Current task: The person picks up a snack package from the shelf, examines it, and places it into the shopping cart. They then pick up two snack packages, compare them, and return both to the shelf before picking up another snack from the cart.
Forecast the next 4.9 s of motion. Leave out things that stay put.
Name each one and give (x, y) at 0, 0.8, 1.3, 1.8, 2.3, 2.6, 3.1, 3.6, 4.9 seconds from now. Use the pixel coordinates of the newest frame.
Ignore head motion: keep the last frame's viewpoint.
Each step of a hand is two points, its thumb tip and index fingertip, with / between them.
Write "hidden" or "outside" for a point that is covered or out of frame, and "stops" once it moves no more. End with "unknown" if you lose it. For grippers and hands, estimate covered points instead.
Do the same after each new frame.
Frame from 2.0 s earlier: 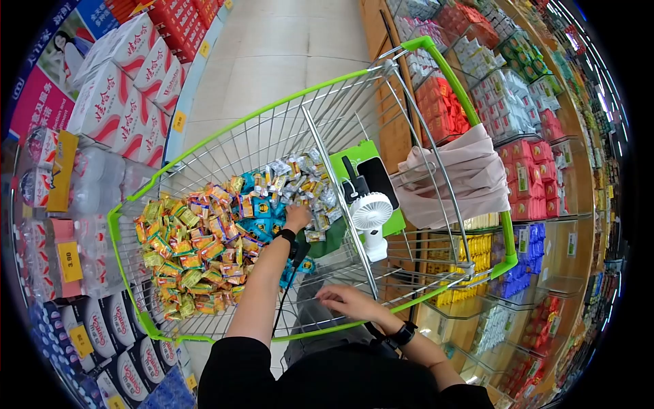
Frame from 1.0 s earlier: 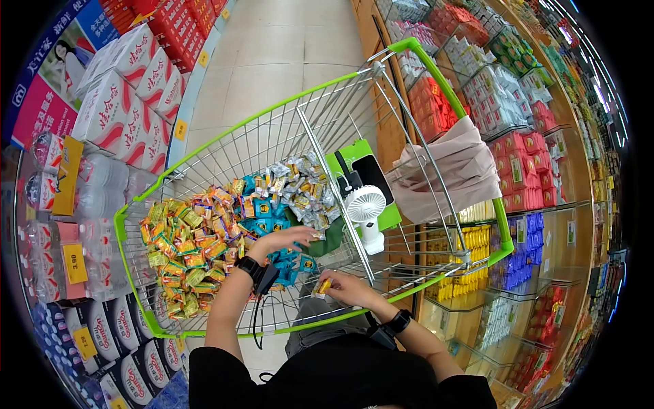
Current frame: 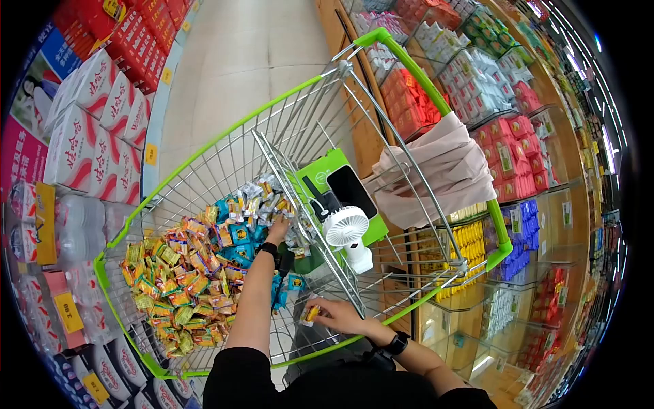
silver snack packet with yellow label: (311, 314) (311, 319) (303, 338) (378, 384) (505, 354) (521, 361) (523, 372) (521, 379) (540, 358)
silver snack packet with yellow label: hidden (290, 246) (259, 232) (275, 300) (407, 365) (438, 375) (487, 398) (494, 398) (536, 359)
left hand: (288, 216)/(283, 209) (292, 241)/(289, 238) (261, 241)/(257, 231) (273, 323)/(249, 264) (408, 391)/(403, 319) (437, 398)/(439, 339) outside/(493, 386) (486, 408)/(503, 389) (529, 366)/(546, 350)
right hand: (315, 317)/(308, 303) (313, 319)/(306, 310) (313, 348)/(305, 343) (385, 381)/(384, 358) (494, 371)/(529, 323) (506, 377)/(543, 337) (510, 385)/(543, 353) (512, 388)/(539, 364) (532, 364)/(540, 356)

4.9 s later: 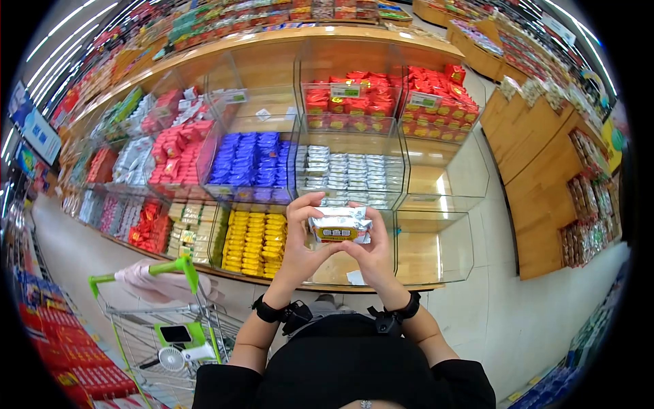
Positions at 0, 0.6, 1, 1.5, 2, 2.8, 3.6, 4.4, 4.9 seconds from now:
silver snack packet with yellow label: (345, 215) (327, 197) (335, 145) (337, 129) hidden hidden hidden hidden hidden
silver snack packet with yellow label: (336, 230) (326, 208) (334, 155) (337, 135) hidden hidden hidden hidden hidden
left hand: (347, 244)/(319, 212) (322, 217)/(316, 187) (326, 162)/(324, 137) (329, 141)/(332, 125) (324, 176)/(329, 165) (327, 196)/(329, 187) (324, 197)/(323, 192) (321, 195)/(324, 194) (323, 193)/(320, 190)
right hand: (339, 244)/(352, 205) (333, 215)/(341, 186) (343, 162)/(346, 138) (343, 138)/(344, 125) (339, 172)/(339, 164) (332, 176)/(335, 171) (325, 177)/(322, 169) stops

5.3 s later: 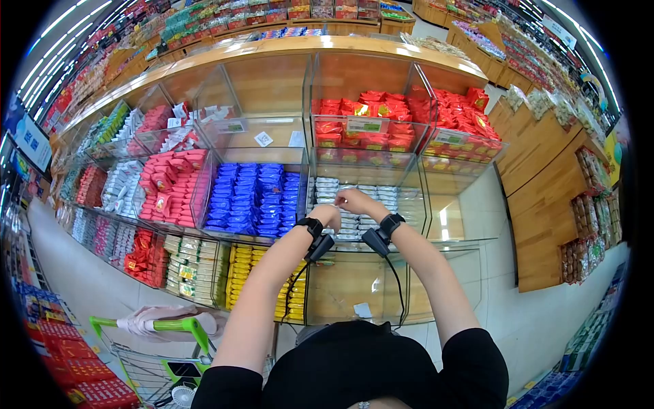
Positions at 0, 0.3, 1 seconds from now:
left hand: (334, 231)/(330, 225) (343, 212)/(340, 210) (337, 315)/(343, 307)
right hand: (340, 204)/(335, 201) (352, 206)/(349, 202) (387, 292)/(383, 289)

